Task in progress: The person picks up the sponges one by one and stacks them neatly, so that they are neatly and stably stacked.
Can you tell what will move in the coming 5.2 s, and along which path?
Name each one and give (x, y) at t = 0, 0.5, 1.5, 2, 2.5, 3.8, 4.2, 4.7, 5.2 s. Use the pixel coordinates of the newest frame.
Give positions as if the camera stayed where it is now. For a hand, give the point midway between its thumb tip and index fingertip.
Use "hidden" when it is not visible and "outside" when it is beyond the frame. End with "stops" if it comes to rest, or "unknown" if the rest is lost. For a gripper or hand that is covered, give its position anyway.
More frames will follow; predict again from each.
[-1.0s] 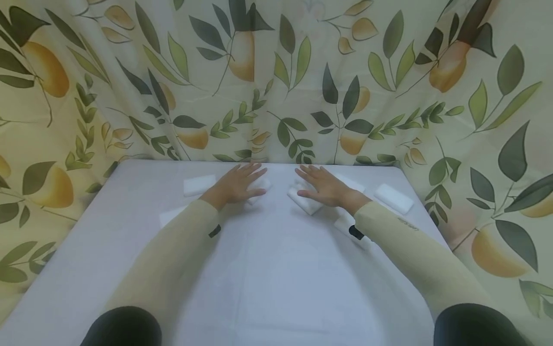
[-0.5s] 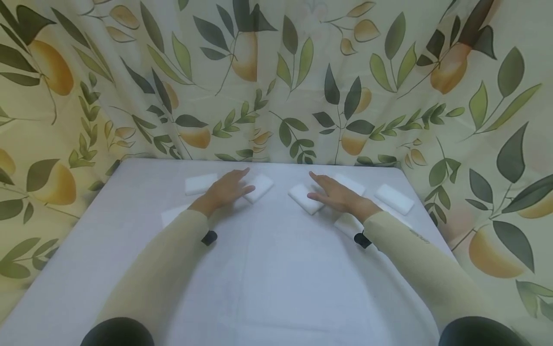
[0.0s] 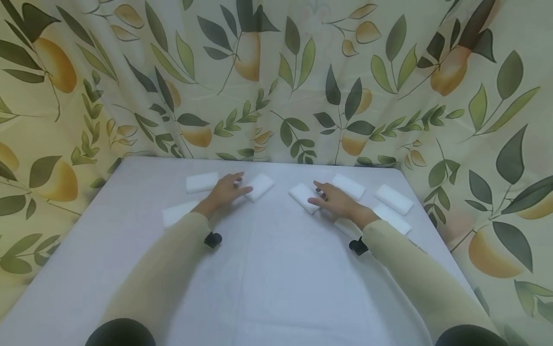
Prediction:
white rectangular sponge: (258, 186) (258, 186) (260, 186) (261, 187) (262, 186) (258, 190) (262, 193) (269, 201) (271, 207)
left hand: (257, 179) (261, 184) (265, 188) (265, 188) (265, 187) (257, 188) (261, 190) (268, 196) (270, 200)

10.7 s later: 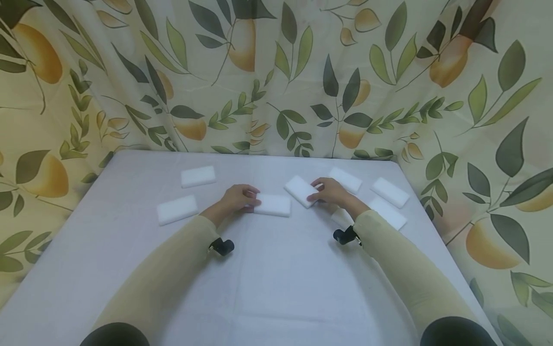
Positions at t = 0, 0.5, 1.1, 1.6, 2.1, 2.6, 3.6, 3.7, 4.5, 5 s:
white rectangular sponge: (302, 190) (302, 190) (302, 190) (302, 189) (301, 189) (300, 188) (295, 189) (295, 189) (289, 192) (284, 193)

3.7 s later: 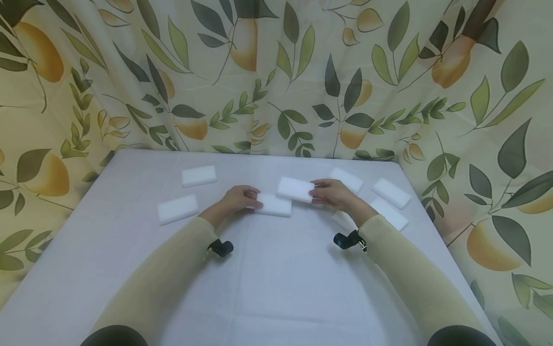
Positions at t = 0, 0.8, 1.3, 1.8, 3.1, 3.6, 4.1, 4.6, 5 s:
white rectangular sponge: (296, 189) (290, 192) (285, 193) (281, 196) (274, 200) stops
right hand: (320, 187) (314, 189) (310, 189) (307, 191) (299, 195) stops

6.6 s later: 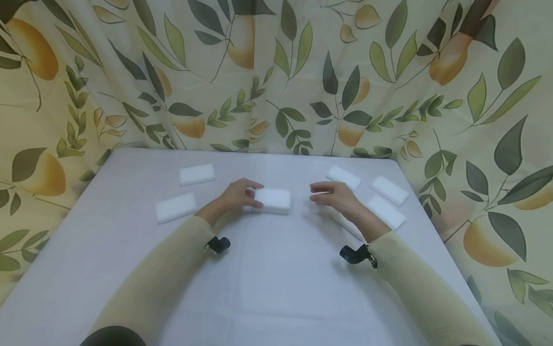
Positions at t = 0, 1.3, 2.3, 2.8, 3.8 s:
white rectangular sponge: (348, 224) (348, 224) (350, 219) (349, 218) (339, 210)
right hand: (321, 192) (372, 218) (365, 221) (363, 222) (353, 211)

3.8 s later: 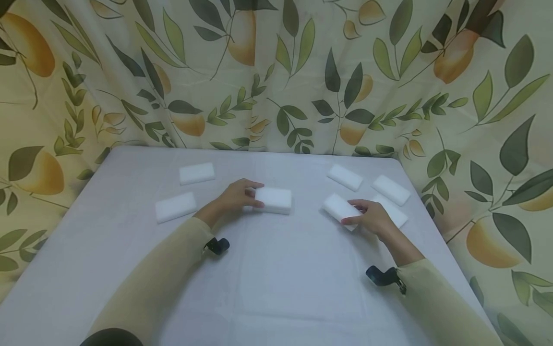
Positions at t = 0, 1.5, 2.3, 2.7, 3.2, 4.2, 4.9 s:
white rectangular sponge: (342, 211) (301, 190) (284, 189) (280, 190) (276, 192) stops
right hand: (355, 211) (314, 189) (297, 188) (294, 189) (291, 190) stops

